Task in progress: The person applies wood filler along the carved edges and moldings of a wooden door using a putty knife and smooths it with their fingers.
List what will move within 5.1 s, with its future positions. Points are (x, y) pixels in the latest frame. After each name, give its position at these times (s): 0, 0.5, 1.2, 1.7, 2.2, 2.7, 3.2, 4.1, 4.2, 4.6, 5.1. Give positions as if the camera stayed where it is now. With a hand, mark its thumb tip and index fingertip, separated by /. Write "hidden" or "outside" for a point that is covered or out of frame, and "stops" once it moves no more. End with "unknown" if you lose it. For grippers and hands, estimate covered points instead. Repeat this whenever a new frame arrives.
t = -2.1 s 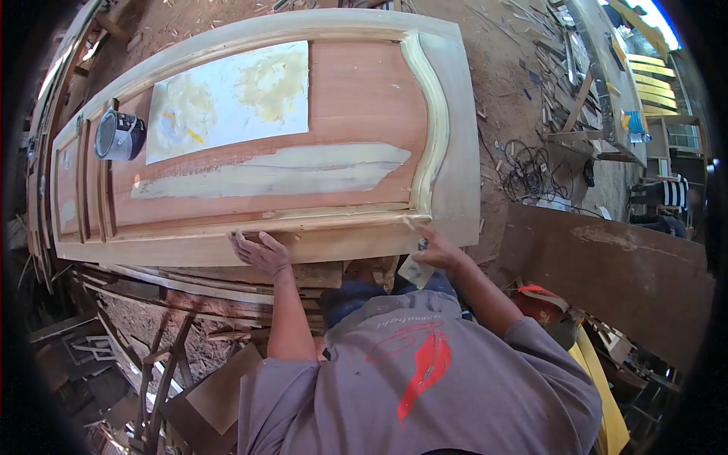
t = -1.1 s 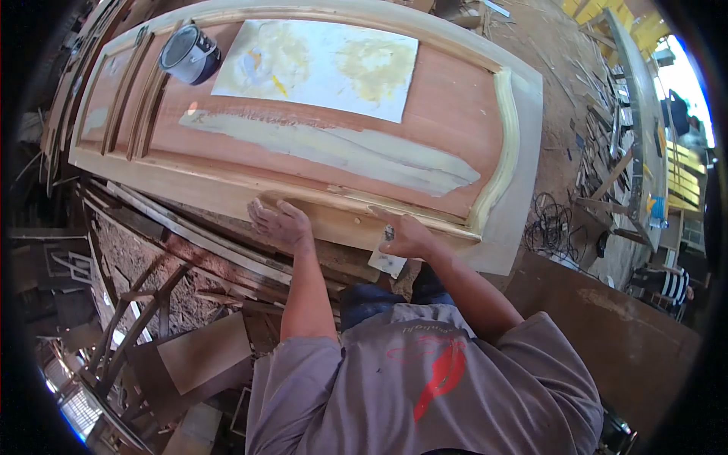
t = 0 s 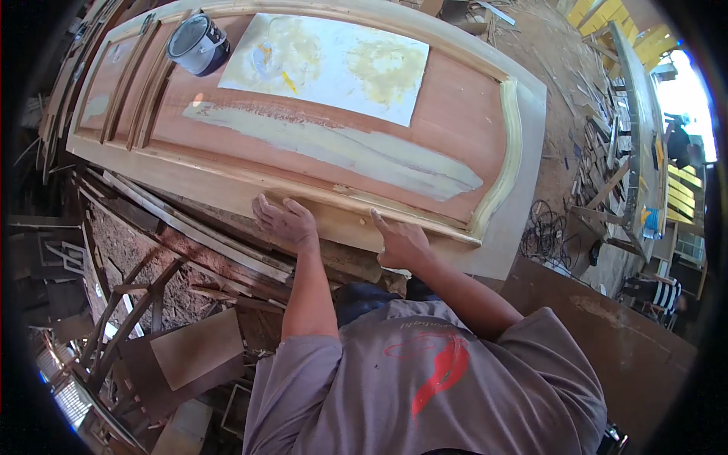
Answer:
putty knife: (396, 271) (385, 262) (378, 270) (388, 266) (381, 284) (398, 274) (408, 272) hidden hidden hidden (401, 270)
left hand: (284, 199)/(262, 195) (285, 199)/(261, 195) (284, 200)/(261, 195) (283, 199)/(260, 196) (281, 202)/(258, 198) (280, 202)/(257, 198) (283, 204)/(255, 200) (365, 360)/(353, 359) (367, 362)/(355, 362) (362, 356)/(350, 355) (284, 307)/(274, 301)
right hand: (389, 256)/(378, 212) (380, 245)/(372, 212) (378, 257)/(372, 227) (386, 254)/(379, 211) (379, 262)/(374, 214) (393, 257)/(383, 205) (403, 239)/(378, 214) (398, 219)/(375, 191) (417, 226)/(394, 200) (420, 236)/(381, 221) (401, 263)/(381, 217)

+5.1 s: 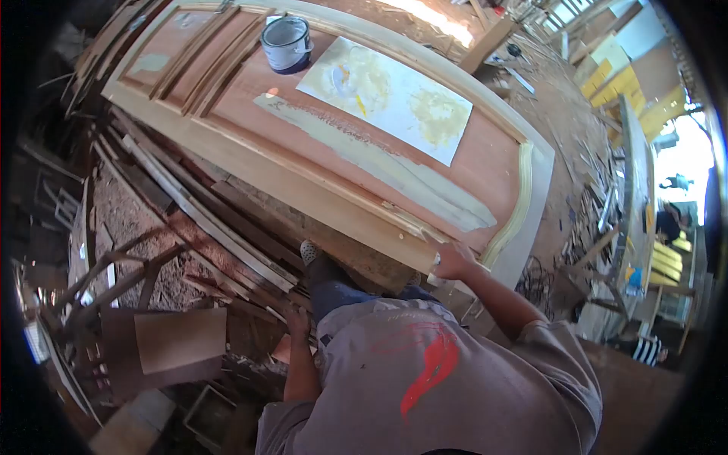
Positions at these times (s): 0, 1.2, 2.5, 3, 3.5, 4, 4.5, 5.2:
putty knife: (436, 276) (382, 258) (376, 231) (377, 227) (373, 239) (370, 229) (371, 228) (372, 245)
left hand: (302, 307)/(292, 301) (244, 251)/(241, 243) (206, 199)/(207, 194) (202, 200)/(202, 196) (209, 206)/(211, 199) (206, 211)/(207, 202) (211, 208)/(213, 200) (206, 201)/(208, 194)
right hand: (437, 270)/(425, 231) (397, 248)/(431, 249) (390, 231)/(417, 239) (392, 233)/(412, 238) (387, 241)/(405, 238) (387, 231)/(408, 235) (387, 228)/(414, 229) (389, 248)/(409, 244)

